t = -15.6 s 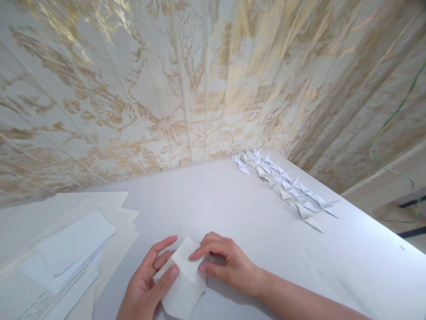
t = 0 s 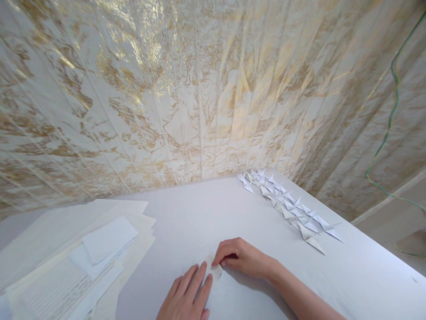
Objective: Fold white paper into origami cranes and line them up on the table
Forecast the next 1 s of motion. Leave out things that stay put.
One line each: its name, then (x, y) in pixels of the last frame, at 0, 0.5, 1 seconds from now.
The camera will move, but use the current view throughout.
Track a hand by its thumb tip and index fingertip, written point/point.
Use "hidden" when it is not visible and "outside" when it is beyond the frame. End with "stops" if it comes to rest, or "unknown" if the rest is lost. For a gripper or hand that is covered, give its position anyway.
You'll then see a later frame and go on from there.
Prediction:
left hand: (195, 298)/(210, 278) (197, 303)/(209, 285) (195, 304)/(209, 288)

